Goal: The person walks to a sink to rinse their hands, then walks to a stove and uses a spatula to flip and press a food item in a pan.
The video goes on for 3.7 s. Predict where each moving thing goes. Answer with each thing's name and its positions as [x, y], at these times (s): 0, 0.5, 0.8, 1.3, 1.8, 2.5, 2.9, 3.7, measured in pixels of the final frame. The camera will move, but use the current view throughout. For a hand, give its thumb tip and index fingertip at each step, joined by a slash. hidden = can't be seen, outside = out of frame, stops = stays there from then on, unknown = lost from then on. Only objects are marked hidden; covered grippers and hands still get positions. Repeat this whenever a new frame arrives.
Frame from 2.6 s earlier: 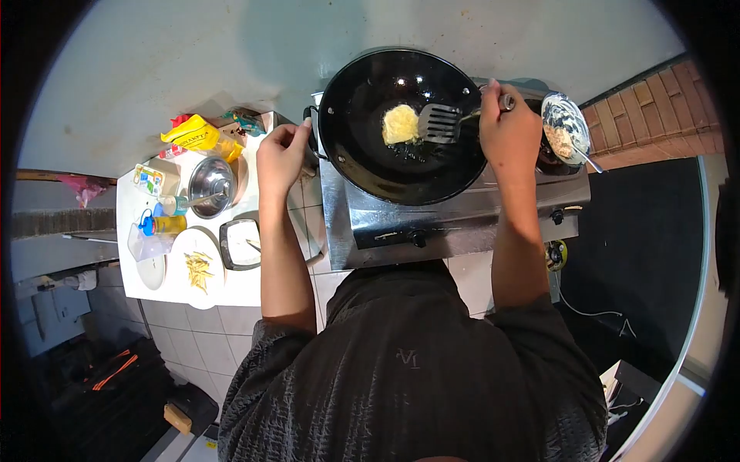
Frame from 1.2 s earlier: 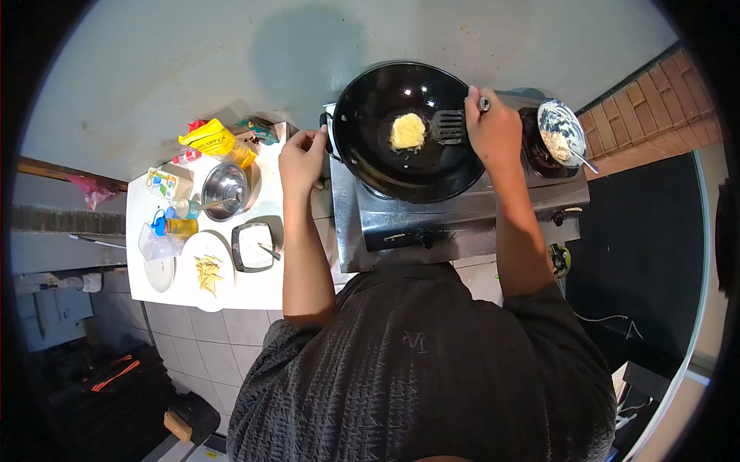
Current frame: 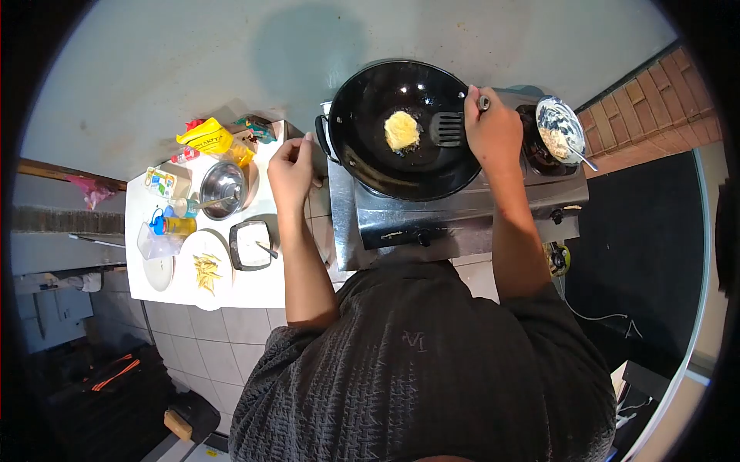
slotted spatula: [458, 127] [462, 119] [462, 112] [453, 117] [462, 125] [451, 115] [463, 112] [450, 118]

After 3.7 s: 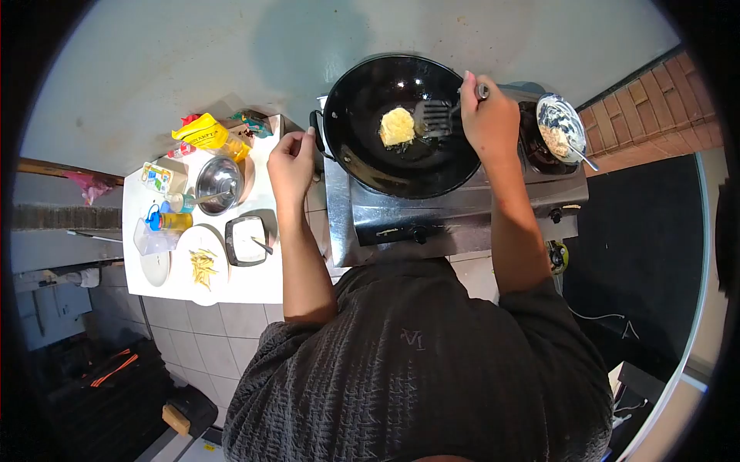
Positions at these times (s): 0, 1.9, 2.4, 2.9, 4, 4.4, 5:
slotted spatula: [447, 114] [443, 116] [434, 125] [449, 127] [431, 122] [427, 124] [446, 123]
golden batter fritter: [397, 127] [409, 137] [410, 127] [408, 124] [405, 124] [413, 129] [402, 128]
right hand: [467, 75]/[476, 93] [475, 85]/[477, 102] [460, 91]/[466, 105] [478, 91]/[481, 108] [463, 84]/[465, 101] [457, 87]/[460, 105] [484, 88]/[483, 107]

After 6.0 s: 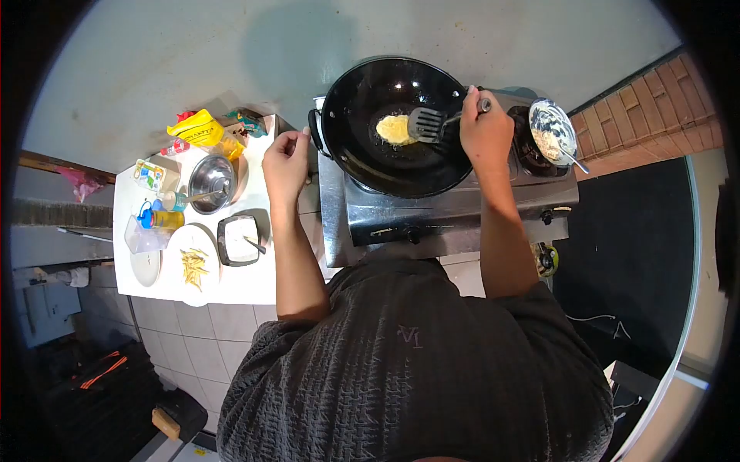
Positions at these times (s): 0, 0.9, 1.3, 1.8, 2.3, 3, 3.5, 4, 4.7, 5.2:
slotted spatula: [443, 122] [427, 120] [423, 119] [438, 114] [444, 117] [451, 117] [436, 126] [444, 125] [438, 124] [447, 113]
golden batter fritter: [395, 128] [400, 133] [406, 138] [402, 138] [399, 131] [393, 128] [393, 129] [393, 134] [387, 138] [391, 142]
right hand: [471, 86]/[475, 106] [456, 85]/[460, 106] [451, 88]/[454, 107] [470, 87]/[470, 102] [474, 91]/[476, 106] [480, 90]/[482, 108] [464, 81]/[469, 101] [471, 86]/[476, 105] [459, 94]/[465, 108] [472, 96]/[474, 109]

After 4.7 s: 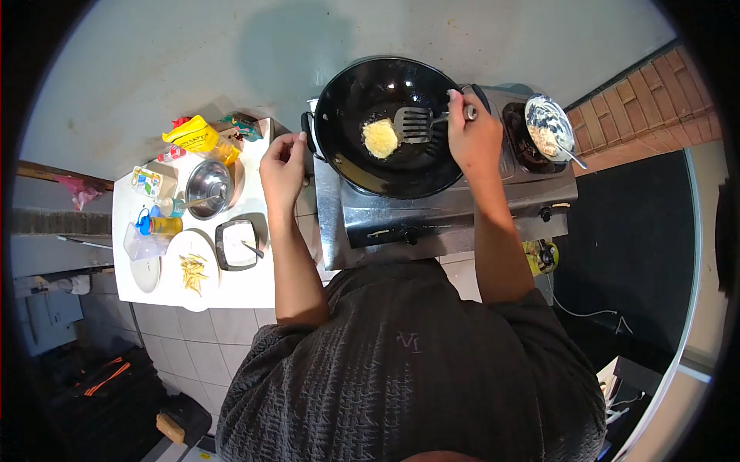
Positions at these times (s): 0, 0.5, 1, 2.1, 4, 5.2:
slotted spatula: [431, 122] [440, 112] [434, 108] [418, 111] [421, 123] [438, 108]
golden batter fritter: [380, 139] [385, 143] [385, 143] [401, 145] [399, 147] [403, 143]
right hand: [451, 92]/[458, 106] [465, 93]/[468, 107] [458, 91]/[458, 103] [444, 91]/[445, 98] [446, 108]/[448, 115] [460, 86]/[463, 96]

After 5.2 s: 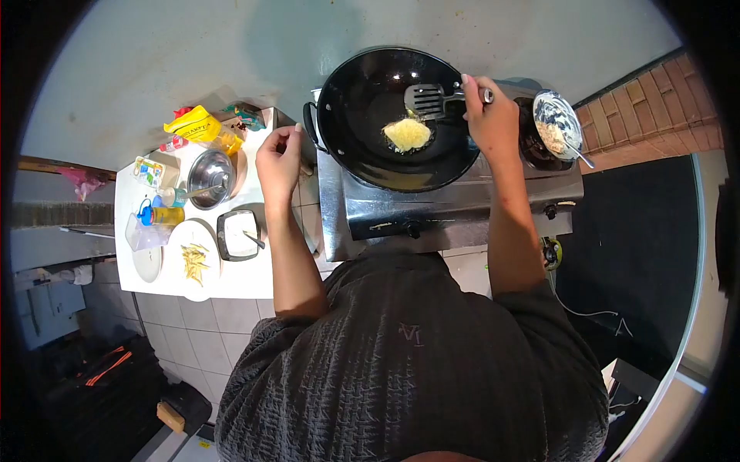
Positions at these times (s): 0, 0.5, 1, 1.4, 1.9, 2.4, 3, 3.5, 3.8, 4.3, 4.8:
slotted spatula: [444, 99] [438, 100] [448, 104] [442, 104] [447, 116] [431, 108] [440, 108] [437, 117] [436, 109] [426, 122] [441, 110]
golden batter fritter: [407, 134] [396, 132] [395, 129] [391, 126] [392, 122] [383, 118] [379, 134] [402, 129] stops
right hand: [466, 77]/[470, 88] [464, 80]/[468, 90] [471, 78]/[478, 94] [473, 77]/[478, 94] [478, 82]/[477, 96] [471, 87]/[466, 95] [460, 98]/[463, 104] [455, 107]/[461, 114] [456, 105]/[461, 109] [444, 120]/[449, 125] [469, 103]/[470, 108]

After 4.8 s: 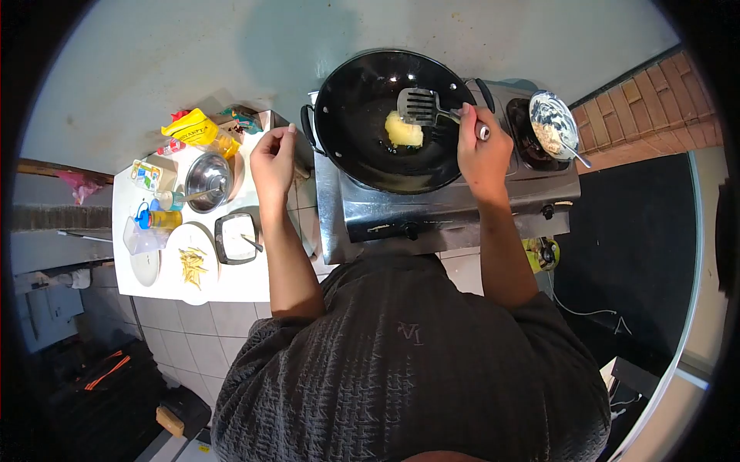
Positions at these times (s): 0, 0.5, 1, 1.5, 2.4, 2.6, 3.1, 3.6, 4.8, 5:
slotted spatula: [438, 112] [439, 110] [433, 106] [434, 116] [441, 116] [445, 109] [442, 116] [427, 115] [417, 118] [414, 132]
golden batter fritter: [404, 129] [402, 128] [401, 128] [404, 133] [402, 133] [401, 128] [396, 130] [379, 126] [379, 126] [374, 138]
left hand: [291, 124]/[293, 128] [300, 123]/[301, 128] [300, 124]/[300, 129] [298, 125]/[298, 130] [297, 125]/[297, 132] [293, 126]/[293, 131] [289, 128]/[289, 134] [285, 126]/[285, 133] [273, 128]/[274, 135] [268, 131]/[270, 135]
right hand: [465, 105]/[466, 110] [460, 105]/[462, 108] [447, 104]/[450, 106] [457, 106]/[459, 114] [468, 111]/[468, 117] [466, 106]/[468, 112] [466, 68]/[472, 85] [474, 76]/[463, 93] [450, 116]/[451, 119] [442, 147]/[443, 145]

